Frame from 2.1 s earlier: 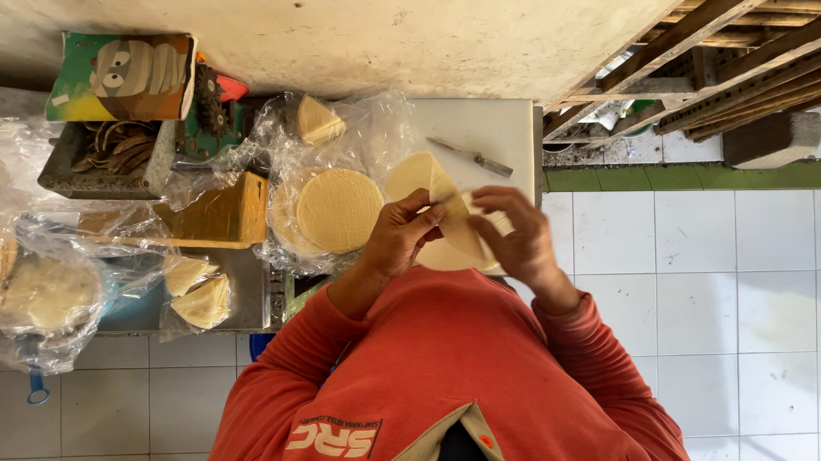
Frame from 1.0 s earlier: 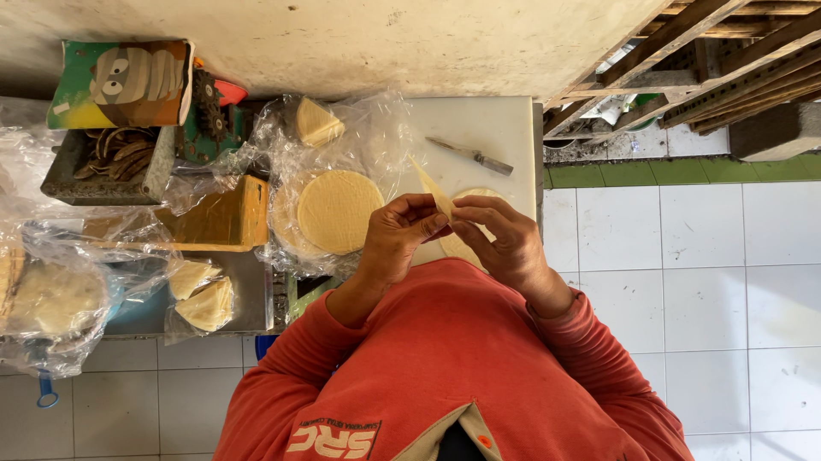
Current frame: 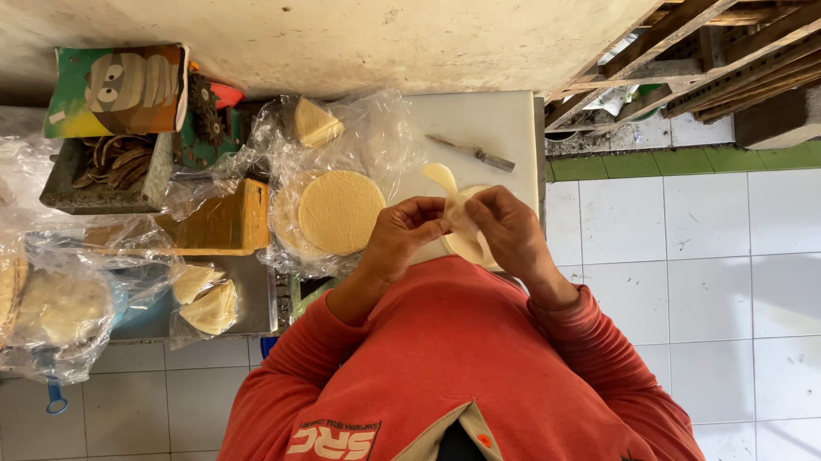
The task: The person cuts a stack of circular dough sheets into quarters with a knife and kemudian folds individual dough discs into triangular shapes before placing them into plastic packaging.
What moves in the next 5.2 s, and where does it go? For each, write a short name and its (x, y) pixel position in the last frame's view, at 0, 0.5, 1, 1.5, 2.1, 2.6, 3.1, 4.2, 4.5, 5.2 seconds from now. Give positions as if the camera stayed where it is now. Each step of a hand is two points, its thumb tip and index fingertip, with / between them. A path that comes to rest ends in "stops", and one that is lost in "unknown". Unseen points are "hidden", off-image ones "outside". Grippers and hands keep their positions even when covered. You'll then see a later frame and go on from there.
thin round dough sheet: hidden (461, 198) hidden (485, 175) (543, 146) (603, 149) (641, 119) (611, 110) (549, 162) (548, 166)
thin round dough sheet: (452, 205) (442, 206) (439, 220) (442, 220) (443, 218) (445, 221) (431, 206) (332, 203) (331, 202) (343, 205)
left hand: (443, 222)/(449, 207) (442, 209)/(447, 208) (452, 220)/(452, 219) (442, 216)/(445, 214) (445, 203)/(444, 205) (448, 199)/(452, 205) (406, 183)/(412, 184) (305, 182)/(307, 181) (305, 183)/(309, 182) (319, 187)/(322, 187)
right hand: (472, 205)/(469, 210) (461, 216)/(461, 211) (455, 212)/(454, 204) (461, 210)/(446, 211) (453, 211)/(446, 207) (458, 203)/(451, 206) (495, 194)/(486, 199) (516, 209)/(517, 204) (468, 243)/(468, 230) (455, 257)/(457, 239)

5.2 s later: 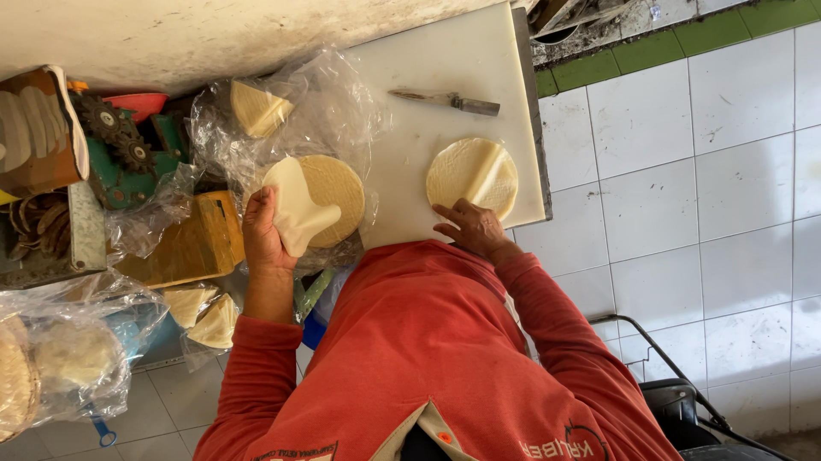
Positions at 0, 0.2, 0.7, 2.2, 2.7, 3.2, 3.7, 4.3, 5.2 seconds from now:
thin round dough sheet: (299, 205) (303, 206) (309, 203) (309, 199) (316, 205) (331, 200) (433, 191) (419, 195) (411, 209)
left hand: (266, 192)/(271, 191) (266, 194)/(273, 193) (274, 188)/(281, 188) (278, 182)/(287, 181) (284, 192)/(294, 189) (322, 185)/(332, 183) (381, 188)/(362, 163) (375, 175)/(379, 167) (342, 158)/(420, 155)
right hand: (439, 230)/(438, 210) (490, 187)/(496, 179) (509, 181)/(513, 176) (485, 191)/(492, 171) (452, 151)/(444, 148) (432, 149)/(430, 139) (462, 160)/(407, 145) (467, 191)/(434, 164) (474, 193)/(455, 173)

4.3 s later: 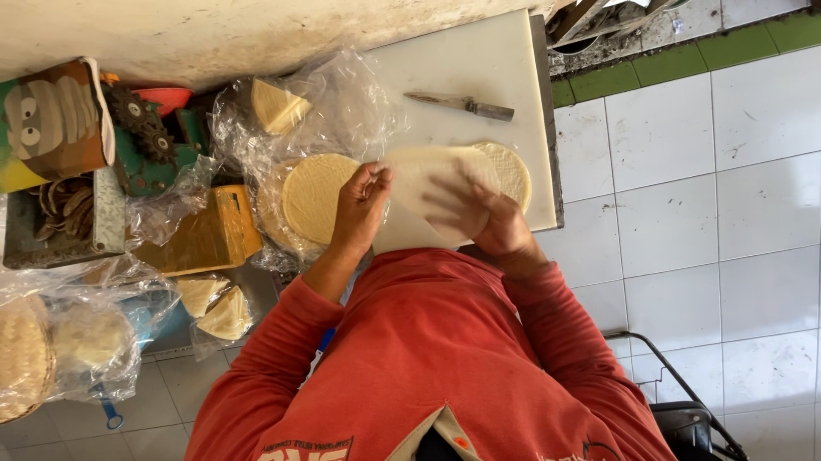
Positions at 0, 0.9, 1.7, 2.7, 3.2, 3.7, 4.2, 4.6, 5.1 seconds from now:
thin round dough sheet: (436, 195) (427, 208) (421, 194) (482, 180) (482, 185) (481, 187) (479, 186) (478, 186) (486, 184)
left hand: (393, 173)/(397, 166) (362, 155)/(438, 154) (381, 178)/(404, 170) (445, 199)/(437, 175) (447, 204)/(441, 190) (447, 208)/(440, 193) (444, 209)/(434, 194) (442, 209)/(426, 187) (464, 220)/(464, 188)
right hand: (484, 191)/(451, 165) (491, 194)/(472, 174) (478, 195)/(471, 195) (507, 202)/(520, 191) (506, 203)/(515, 203) (506, 206)/(519, 207) (501, 215)/(523, 203) (505, 216)/(531, 202) (460, 197)/(458, 167)

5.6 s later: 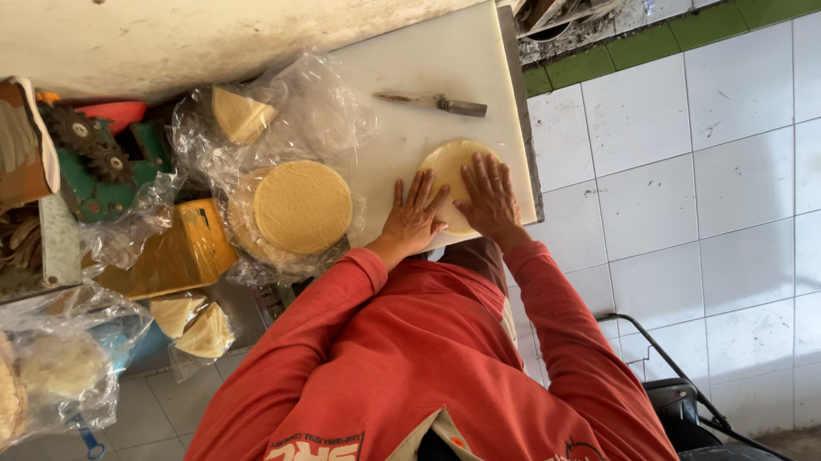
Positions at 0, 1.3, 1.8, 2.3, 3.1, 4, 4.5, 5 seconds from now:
stack of yellow dough discs: (303, 206) (279, 210) (202, 251) (270, 296) (372, 278) (275, 247) (299, 208) (261, 247)
thin round dough sheet: hidden hidden hidden hidden (416, 241) (398, 185) (491, 189) (362, 220)
left hand: (445, 227)/(446, 186) (261, 202)/(254, 201) (233, 254)/(242, 249) (327, 268)/(330, 256) (385, 280)/(386, 272) (253, 226)/(263, 209) (269, 214)/(274, 203) (333, 188)/(379, 179)
right hand: (453, 201)/(465, 163) (449, 218)/(462, 187) (283, 285)/(264, 251) (341, 264)/(337, 249) (418, 228)/(429, 212) (435, 160)/(435, 160) (498, 162)/(496, 171) (376, 272)/(351, 261)

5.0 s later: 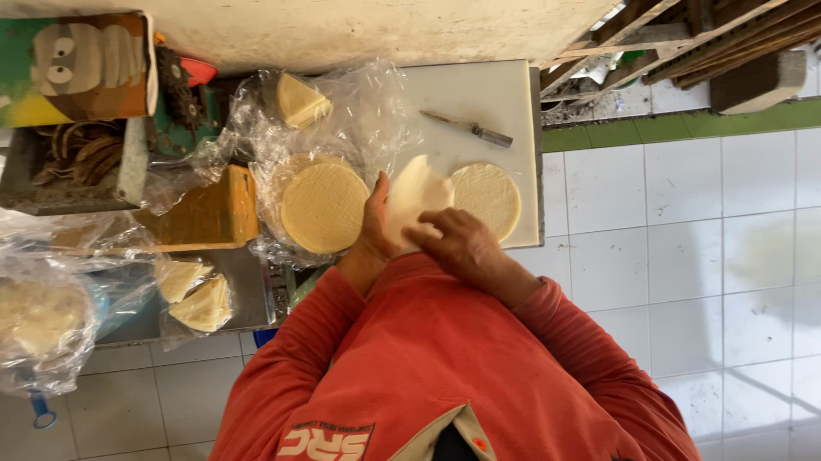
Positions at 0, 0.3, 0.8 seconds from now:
thin round dough sheet: (417, 201) (413, 194) (445, 219)
left hand: (390, 174)/(429, 175) (369, 161)/(420, 148) (366, 168)/(439, 161)
right hand: (429, 241)/(412, 227) (434, 249)/(415, 232) (496, 192)/(478, 189)

